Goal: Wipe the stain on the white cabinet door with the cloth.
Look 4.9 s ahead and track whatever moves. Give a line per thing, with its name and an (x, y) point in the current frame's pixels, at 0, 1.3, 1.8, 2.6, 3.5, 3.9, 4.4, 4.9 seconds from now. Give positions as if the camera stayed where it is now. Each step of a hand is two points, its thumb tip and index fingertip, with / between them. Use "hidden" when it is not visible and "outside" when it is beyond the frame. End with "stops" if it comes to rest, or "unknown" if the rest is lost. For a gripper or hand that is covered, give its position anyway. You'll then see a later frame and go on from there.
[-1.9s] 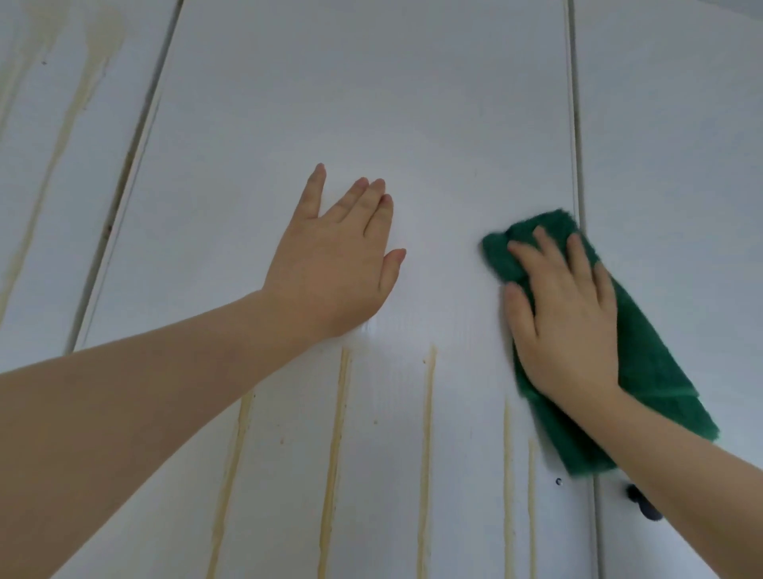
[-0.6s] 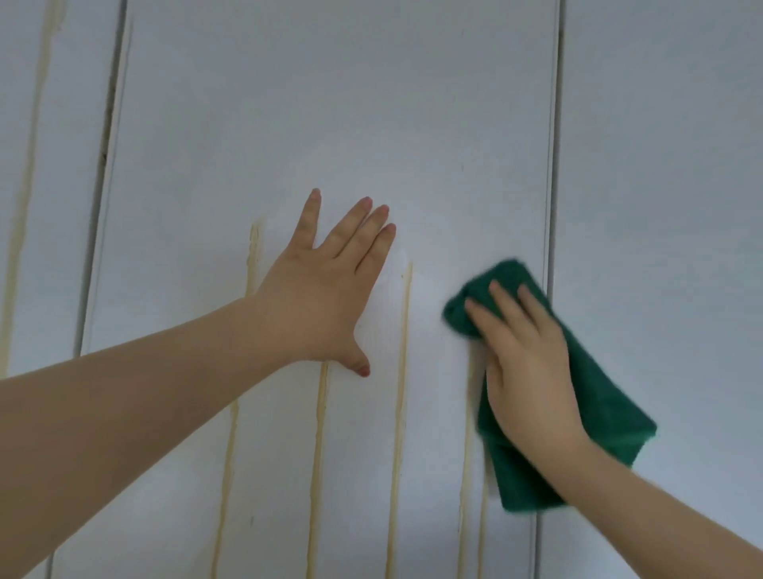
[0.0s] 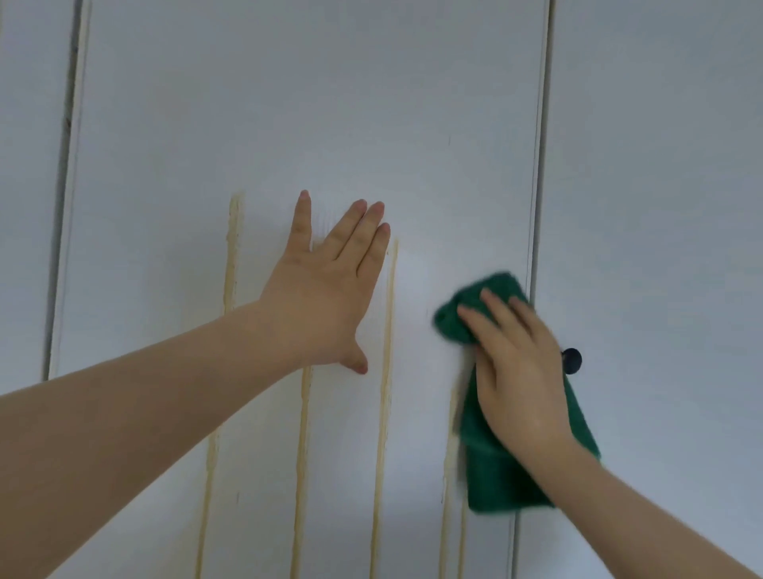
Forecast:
green cloth: (515, 392) (506, 423) (449, 299) (403, 281) (373, 245) (410, 258) (428, 277) (474, 308)
left hand: (374, 354)/(378, 211) (373, 364)/(381, 218) (366, 305)/(335, 166) (196, 246)/(171, 171) (112, 240)/(125, 166) (136, 243)/(159, 186) (155, 242)/(178, 198) (156, 239)/(176, 197)
right hand: (496, 343)/(472, 303) (501, 369)/(477, 330) (444, 221)/(419, 188) (349, 223)/(323, 202) (295, 194)/(267, 183) (334, 224)/(304, 206) (368, 227)/(346, 207) (436, 252)/(421, 223)

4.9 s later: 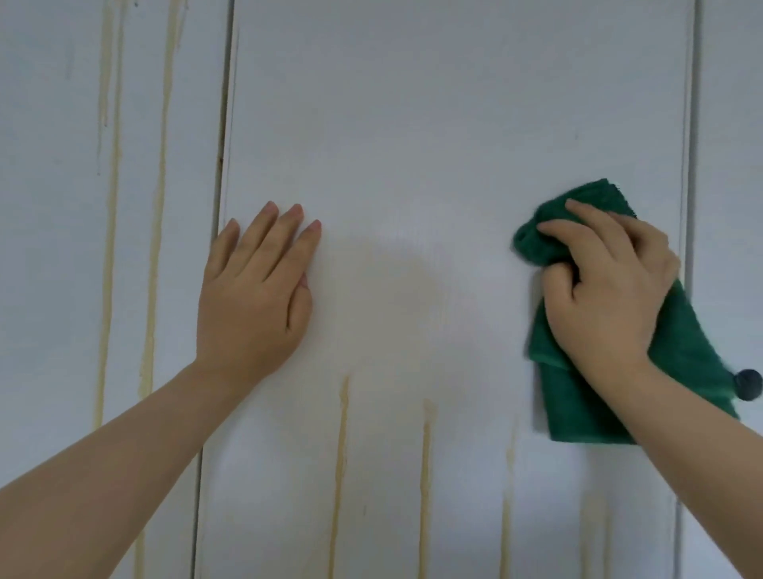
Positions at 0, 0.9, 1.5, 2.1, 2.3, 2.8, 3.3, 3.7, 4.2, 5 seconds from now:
green cloth: (620, 322) (607, 387) (537, 450) (506, 453) (530, 548) (505, 546) (409, 503) (382, 473) (316, 449) (293, 461)
left hand: (292, 260)/(305, 219) (587, 313)/(532, 247) (632, 458)/(653, 396) (588, 438)/(588, 377) (620, 562)/(631, 496) (595, 563)/(611, 504) (499, 506)/(518, 447) (471, 486)/(496, 428) (406, 458)/(430, 398) (373, 435)/(368, 375)
right hand: (569, 260)/(546, 229) (668, 352)/(631, 315) (690, 391)/(716, 344) (688, 391)/(716, 353) (686, 392)/(711, 354) (686, 394)/(707, 362) (693, 399)/(708, 365) (548, 368)/(524, 328) (484, 376)/(467, 339) (485, 375)/(469, 340)

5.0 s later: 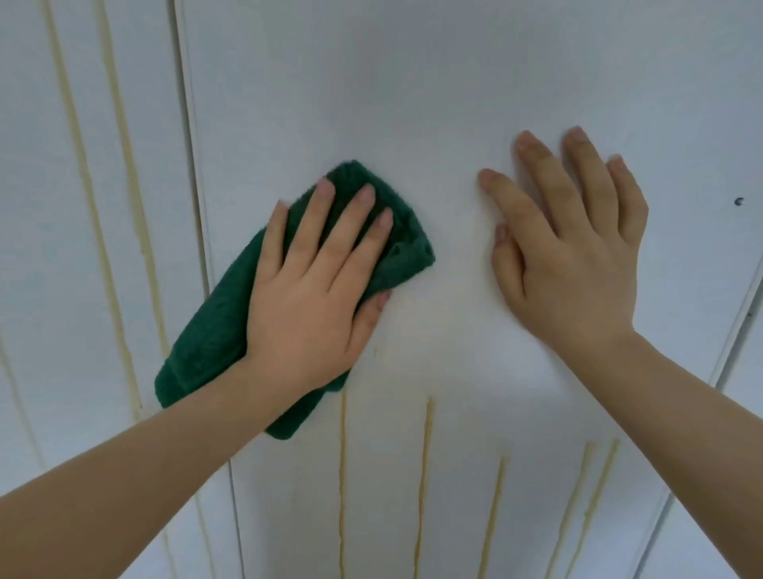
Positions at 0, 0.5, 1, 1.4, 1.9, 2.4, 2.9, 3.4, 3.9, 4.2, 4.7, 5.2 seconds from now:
green cloth: (296, 296) (292, 415) (284, 461) (289, 474) (300, 458) (324, 466) (338, 450) (394, 414) (447, 448) (439, 484) (490, 431) (511, 460)
left hand: (382, 276)/(376, 211) (372, 417)/(392, 365) (353, 473)/(386, 438) (361, 486)/(398, 451) (377, 468)/(405, 424) (399, 473)/(431, 433) (417, 437)/(442, 396) (458, 389)/(465, 337) (508, 423)/(509, 370) (509, 471)/(539, 438) (553, 409)/(577, 366) (576, 446)/(605, 408)
right hand: (517, 210)/(502, 164) (518, 214)/(504, 175) (519, 254)/(505, 211) (516, 260)/(501, 217) (529, 269)/(513, 232) (560, 333)/(549, 291) (590, 369)/(576, 325) (629, 425)/(623, 374) (654, 435)/(662, 376) (670, 437)/(678, 381) (729, 434)/(695, 373) (735, 479)/(689, 405)

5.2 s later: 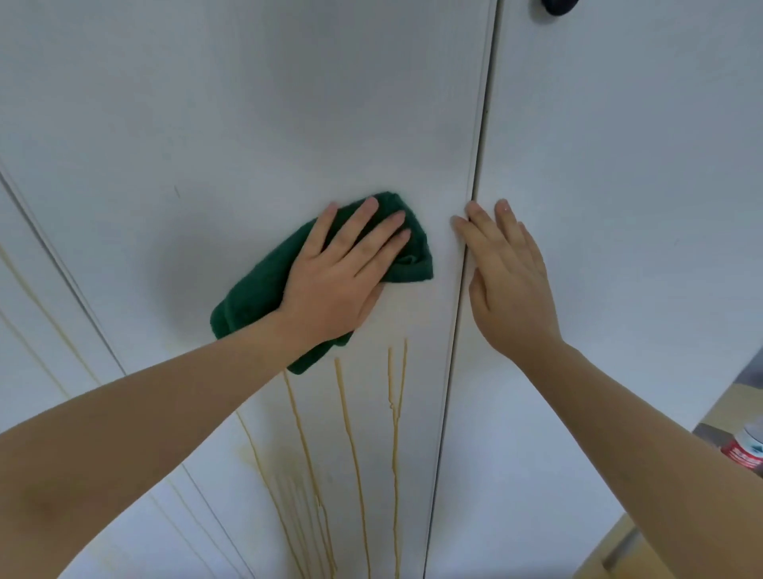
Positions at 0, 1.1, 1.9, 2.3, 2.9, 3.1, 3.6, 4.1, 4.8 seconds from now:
green cloth: (324, 277) (260, 361) (132, 364) (255, 378) (335, 385) (266, 371) (218, 393) (223, 406) (227, 426)
left hand: (380, 260)/(398, 223) (315, 368)/(347, 345) (198, 368)/(225, 343) (299, 380)/(332, 360) (373, 389)/(405, 366) (324, 369)/(348, 342) (273, 402)/(302, 377) (272, 412)/(301, 389) (229, 410)/(208, 389)
right hand: (487, 262)/(465, 212) (459, 302)/(444, 245) (392, 310)/(387, 241) (416, 310)/(389, 253) (472, 324)/(460, 262) (489, 343)/(480, 281) (450, 354)/(440, 298) (410, 370)/(408, 309) (394, 373)/(402, 313)

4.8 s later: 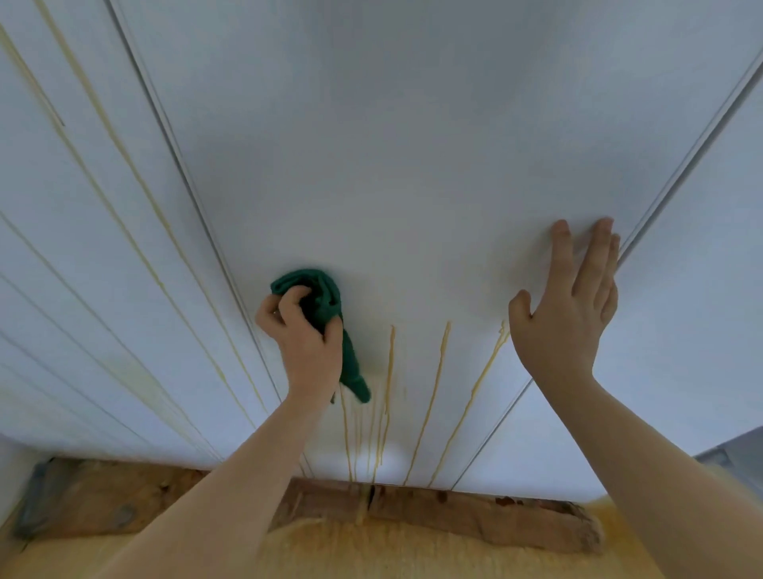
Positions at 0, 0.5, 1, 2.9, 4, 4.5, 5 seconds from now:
green cloth: (324, 328) (374, 355) (430, 344) (522, 341) (368, 377) (348, 387) (338, 392)
left hand: (326, 312)/(304, 286) (355, 331)/(338, 311) (397, 331)/(387, 312) (497, 328)/(491, 320) (358, 356)/(346, 344) (345, 365)/(334, 348) (356, 368)/(335, 351)
right hand: (528, 294)/(565, 221) (515, 293)/(566, 222) (518, 294)/(563, 222) (545, 353)/(545, 371) (453, 351)/(452, 331) (436, 337)/(456, 300) (424, 332)/(456, 298)

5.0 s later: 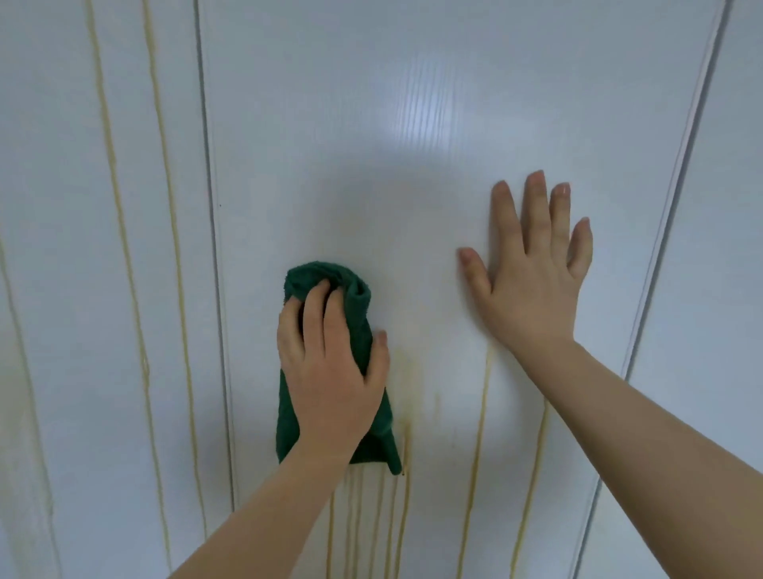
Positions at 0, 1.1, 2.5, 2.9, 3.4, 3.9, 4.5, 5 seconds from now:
green cloth: (334, 368) (284, 427) (358, 424) (371, 274) (411, 292) (443, 323) (471, 398) (434, 437)
left hand: (366, 325)/(336, 287) (337, 417)/(362, 402) (417, 429)/(443, 413) (422, 247)/(439, 203) (470, 268)/(493, 233) (499, 303)/(524, 268) (534, 408)/(552, 390) (495, 448)/(507, 434)
right hand: (468, 241)/(506, 182) (466, 243)/(511, 184) (503, 238)/(504, 190) (607, 272)/(600, 216) (617, 281)/(602, 221) (633, 292)/(602, 232) (626, 300)/(604, 236) (628, 304)/(611, 234)

